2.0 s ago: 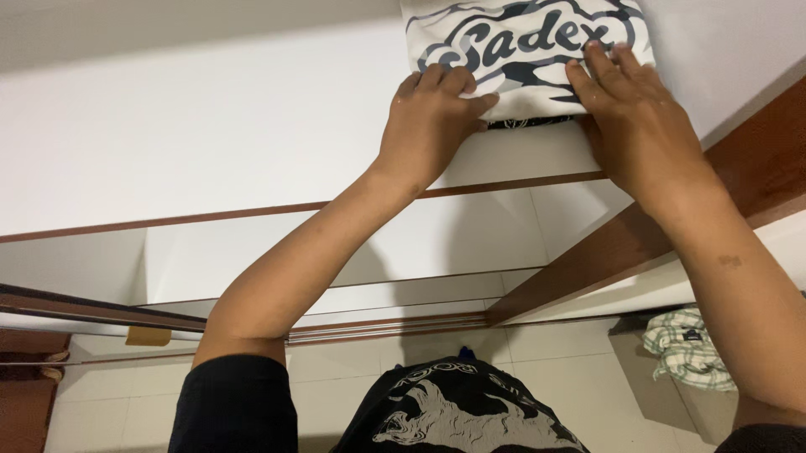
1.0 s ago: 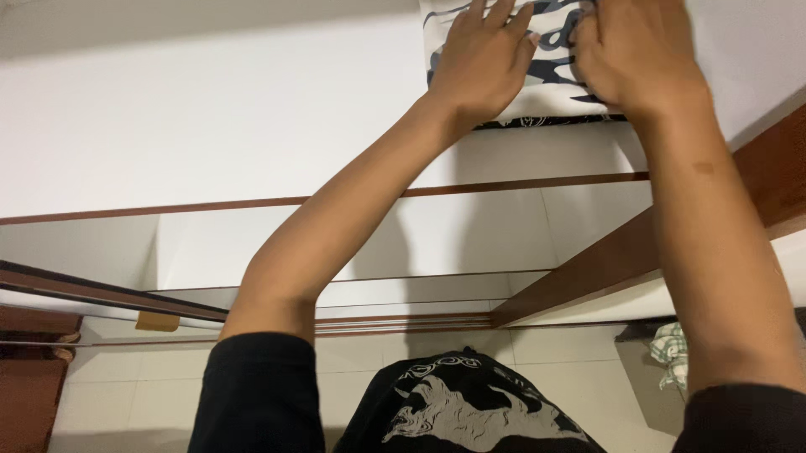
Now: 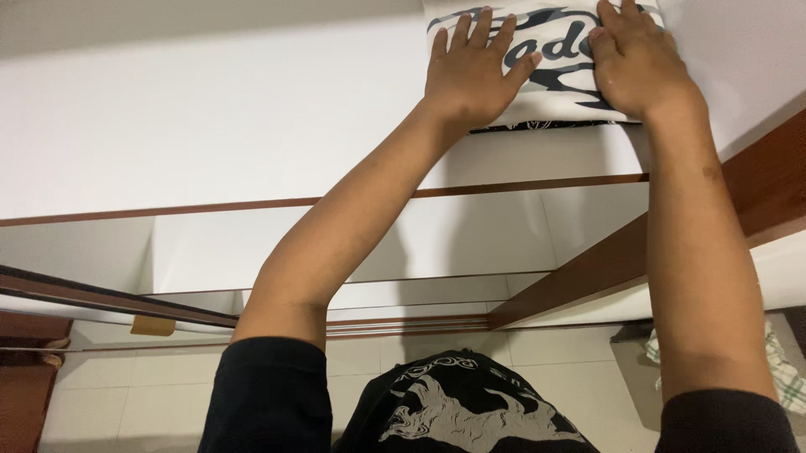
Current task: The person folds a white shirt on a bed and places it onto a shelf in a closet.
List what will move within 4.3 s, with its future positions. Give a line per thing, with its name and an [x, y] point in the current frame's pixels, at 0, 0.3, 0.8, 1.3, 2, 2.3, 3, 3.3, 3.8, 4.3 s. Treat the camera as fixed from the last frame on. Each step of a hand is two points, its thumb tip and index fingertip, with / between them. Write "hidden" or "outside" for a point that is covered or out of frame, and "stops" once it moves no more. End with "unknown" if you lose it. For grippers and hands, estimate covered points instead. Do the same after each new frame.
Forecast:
left hand: [537, 59]/[509, 16] [551, 95]/[539, 39] [496, 149]/[476, 82] [508, 267]/[511, 205] [483, 316]/[490, 275] [518, 338]/[526, 298] [635, 449]/[655, 409] outside outside outside
right hand: [597, 29]/outside [610, 35]/[617, 16] [623, 81]/[642, 77] [587, 161]/[648, 132] [555, 303]/[606, 240] [590, 355]/[636, 296] outside outside outside outside

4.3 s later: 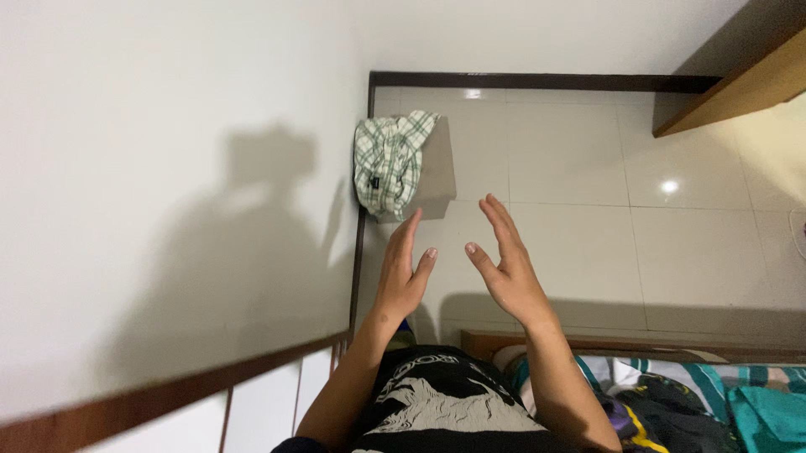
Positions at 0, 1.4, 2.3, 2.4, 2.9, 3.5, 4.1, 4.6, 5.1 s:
left hand: [434, 249]/[420, 211] [552, 156]/[552, 125] [641, 147]/[648, 122] [652, 140]/[661, 120] [687, 106]/[700, 95] [744, 142]/[753, 144] outside outside outside
right hand: [471, 246]/[484, 202] [618, 157]/[629, 141] [752, 158]/[721, 157] [757, 151]/[728, 152] [761, 130]/[746, 136] [797, 179]/[799, 187] outside outside outside

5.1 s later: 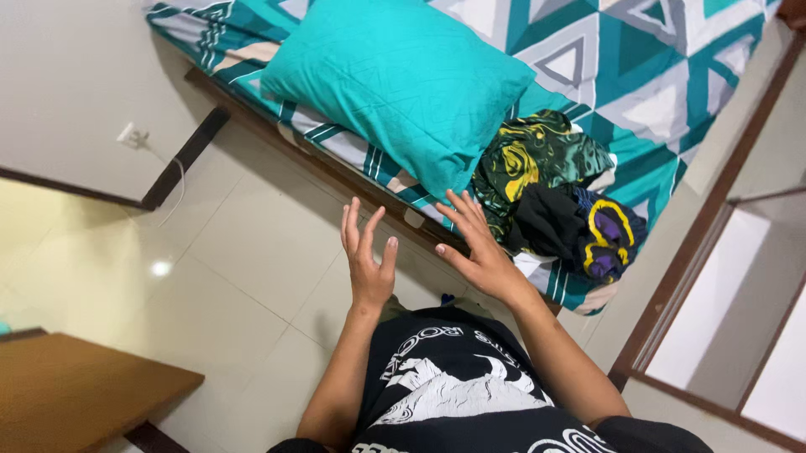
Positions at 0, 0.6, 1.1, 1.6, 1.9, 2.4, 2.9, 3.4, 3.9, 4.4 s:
left hand: [395, 238]/[383, 210] [392, 210]/[392, 181] [430, 206]/[438, 182] [476, 191]/[485, 179] [501, 176]/[513, 163] [555, 178]/[567, 146] [592, 145]/[609, 121] [600, 138]/[615, 118] [605, 139]/[616, 125] [607, 157]/[616, 153]
right hand: [437, 250]/[437, 206] [429, 225]/[444, 189] [501, 234]/[517, 215] [567, 222]/[580, 208] [590, 206]/[602, 192] [615, 185]/[626, 170] [633, 159]/[648, 142] [647, 157]/[663, 143] [639, 162]/[652, 153] [631, 166]/[635, 157]

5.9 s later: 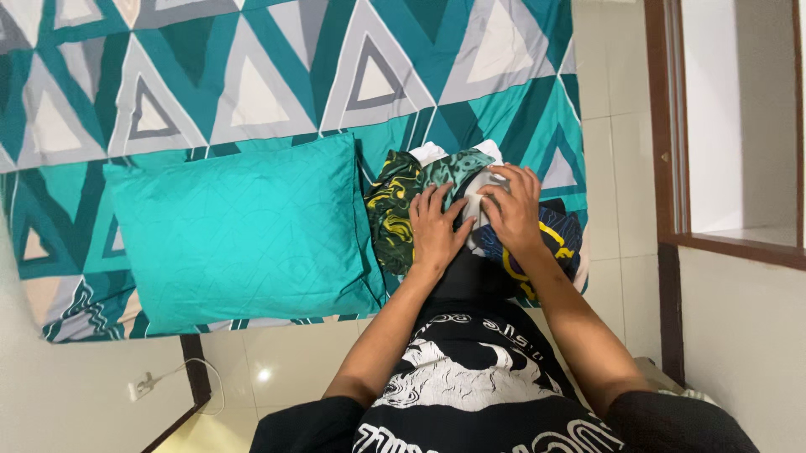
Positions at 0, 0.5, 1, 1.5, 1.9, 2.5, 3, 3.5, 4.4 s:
plain off-white shirt: [477, 196] [458, 191] [469, 198] [459, 206] [464, 196] [422, 186] [380, 222] [315, 290] [215, 321]
left hand: [474, 220]/[466, 201] [472, 226]/[446, 201] [472, 209]/[462, 195] [439, 198]/[426, 192] [436, 205]/[423, 198] [369, 209]/[351, 208] [271, 268]/[259, 273] [204, 352]/[187, 357] [104, 358]/[97, 357]
right hand: [482, 200]/[481, 193] [472, 182]/[473, 174] [476, 182]/[482, 178] [503, 219]/[500, 190] [509, 213]/[504, 193] [516, 186]/[498, 162] [498, 170]/[480, 159] [423, 241]/[403, 235] [308, 316]/[289, 309]

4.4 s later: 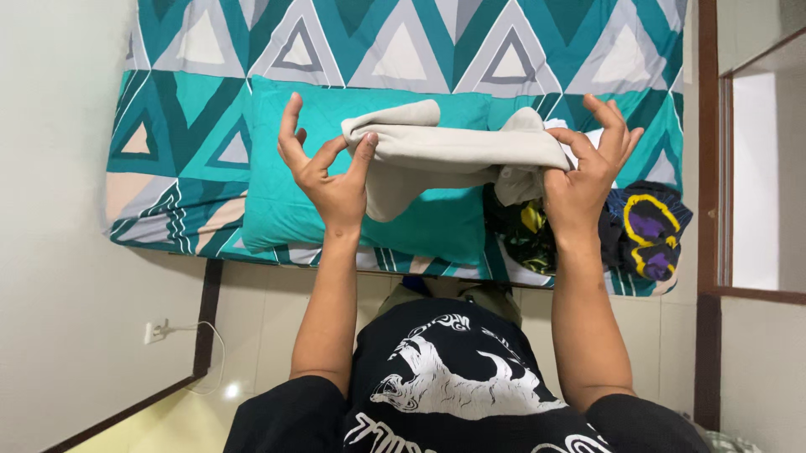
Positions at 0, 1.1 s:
plain off-white shirt: [447, 154] [390, 187]
left hand: [377, 138]/[362, 141] [313, 163]/[302, 167]
right hand: [551, 154]/[544, 139] [492, 187]/[487, 174]

